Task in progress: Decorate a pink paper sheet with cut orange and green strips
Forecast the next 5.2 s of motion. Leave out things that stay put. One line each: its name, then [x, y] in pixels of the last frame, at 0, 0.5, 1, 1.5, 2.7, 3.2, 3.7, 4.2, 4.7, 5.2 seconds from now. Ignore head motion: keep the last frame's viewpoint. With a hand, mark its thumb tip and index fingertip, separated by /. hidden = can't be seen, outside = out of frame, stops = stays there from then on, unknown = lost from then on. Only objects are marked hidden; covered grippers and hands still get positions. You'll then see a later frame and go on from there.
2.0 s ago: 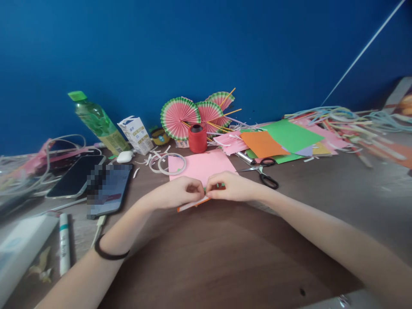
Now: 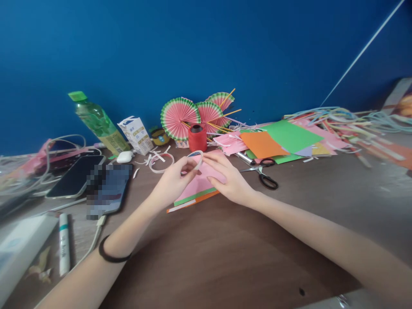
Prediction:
orange paper strip: [198, 200] [198, 200] [198, 200] [198, 200] [201, 199] [201, 202] [202, 202] [208, 200] [209, 199] [199, 203]
thin white tape roll: [191, 162] [190, 164] [192, 167] [180, 160] [190, 164] stops
left hand: [199, 171]/[200, 169] [198, 175]/[199, 180] [197, 174]/[206, 171] [180, 161]/[188, 156] [202, 191]/[201, 195] [202, 199]/[202, 201] [201, 199]/[202, 201] [210, 198]/[200, 200] [209, 198]/[200, 200] [196, 185]/[194, 187]
right hand: [212, 177]/[198, 158] [209, 176]/[211, 174] [211, 174]/[209, 173] [215, 168]/[219, 168] [216, 193]/[220, 193] [218, 193]/[220, 194] [220, 195]/[220, 194] [220, 196]/[220, 195] [220, 195]/[226, 191] [221, 195]/[229, 191]

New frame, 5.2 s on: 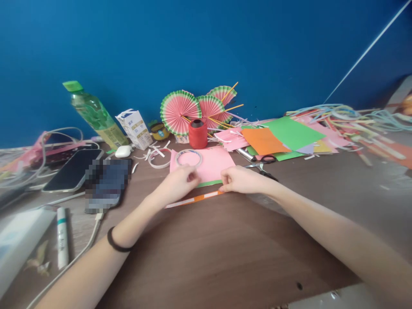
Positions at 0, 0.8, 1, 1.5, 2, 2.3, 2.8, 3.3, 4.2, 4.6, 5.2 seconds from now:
orange paper strip: [199, 198] [198, 198] [198, 198] [198, 198] [198, 198] [198, 198] [198, 198] [198, 198] [215, 192] stops
thin white tape roll: [189, 159] [196, 158] [195, 157] [191, 157] [191, 160] [195, 166] [193, 166] [193, 163] [187, 164] stops
left hand: [195, 181]/[194, 183] [192, 166]/[193, 167] [198, 169]/[199, 169] [198, 168]/[197, 168] [199, 169]/[198, 169] [201, 174]/[203, 172] [199, 172]/[203, 174] [196, 168]/[200, 169] [209, 191]/[210, 191] stops
right hand: [221, 191]/[229, 187] [218, 170]/[208, 162] [217, 171]/[204, 155] [214, 176]/[201, 167] [212, 174]/[203, 167] [210, 174]/[212, 174] [211, 174]/[213, 176] [212, 173]/[214, 175] [224, 186]/[231, 186] stops

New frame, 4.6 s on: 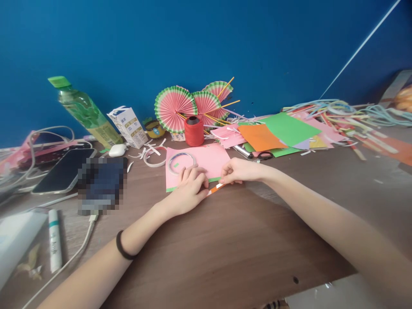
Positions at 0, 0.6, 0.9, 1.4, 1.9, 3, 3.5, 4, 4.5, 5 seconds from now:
orange paper strip: [212, 191] [213, 190] [213, 190] [212, 191] [210, 191] [207, 196] [207, 187] [198, 166] [204, 173] [205, 173]
left hand: [207, 190]/[206, 189] [207, 191]/[206, 190] [207, 190]/[209, 189] [209, 192]/[221, 190] [208, 191]/[221, 189] [207, 193]/[207, 192] [209, 189]/[209, 194] [202, 171]/[202, 176] [202, 177]/[209, 179] [203, 176]/[210, 180]
right hand: [221, 184]/[226, 184] [221, 185]/[226, 185] [221, 185]/[225, 185] [222, 184]/[229, 176] [225, 187]/[225, 183] [221, 193]/[220, 189] [218, 184]/[217, 181] [215, 162]/[211, 163] [210, 172]/[203, 176] [211, 174]/[202, 176]

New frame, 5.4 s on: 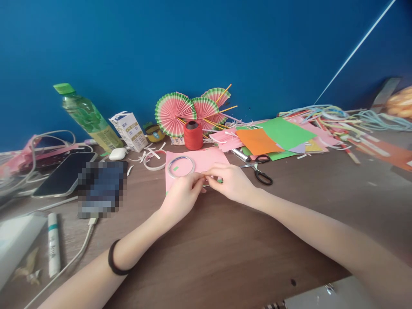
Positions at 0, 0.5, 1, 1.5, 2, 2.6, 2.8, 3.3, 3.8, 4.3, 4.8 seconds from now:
orange paper strip: [203, 176] [202, 176] [182, 191] [181, 192] [191, 193] [199, 175] [202, 177] [204, 177] [198, 173] [196, 174] [207, 178]
left hand: [202, 180]/[208, 184] [203, 178]/[207, 181] [197, 173]/[202, 176] [196, 169]/[201, 178] [205, 179]/[205, 175] [201, 177]/[200, 180] [204, 177]/[205, 180] [204, 178]/[208, 180] [198, 174]/[198, 178] [198, 179]/[201, 170] [206, 180]/[205, 183]
right hand: [209, 178]/[203, 182] [214, 168]/[208, 173] [247, 145]/[244, 149] [249, 142]/[247, 144] [212, 170]/[201, 166] [214, 164]/[209, 163] [209, 174]/[203, 176] [210, 175]/[205, 179] [244, 142]/[242, 145] [252, 145]/[244, 146] [212, 179]/[206, 179]

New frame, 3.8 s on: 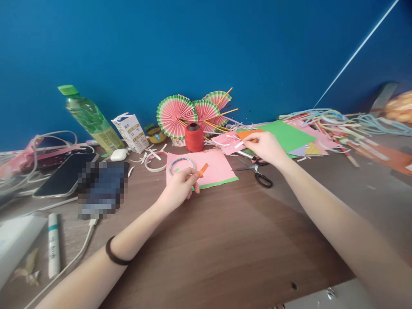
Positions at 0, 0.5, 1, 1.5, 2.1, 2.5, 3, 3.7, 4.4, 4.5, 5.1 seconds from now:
orange paper strip: [199, 174] [197, 176] [208, 180] [209, 178] [213, 184] [214, 185] [220, 177] [226, 155] [208, 180] [208, 181] [203, 180]
left hand: [200, 175]/[200, 180] [200, 181]/[202, 172] [207, 182]/[207, 185] [203, 180]/[205, 181] [208, 185]/[209, 190] [209, 185]/[209, 192] [193, 177]/[193, 182] [142, 159]/[147, 156] [201, 182]/[201, 193] [200, 189]/[199, 196] [186, 182]/[183, 187]
right hand: [245, 144]/[243, 147] [252, 147]/[245, 149] [214, 181]/[207, 181] [214, 181]/[212, 187] [215, 185]/[212, 190] [215, 185]/[213, 193] [218, 175]/[216, 180] [226, 154]/[224, 158] [212, 178]/[210, 181] [211, 180]/[210, 182] [222, 177]/[224, 180]

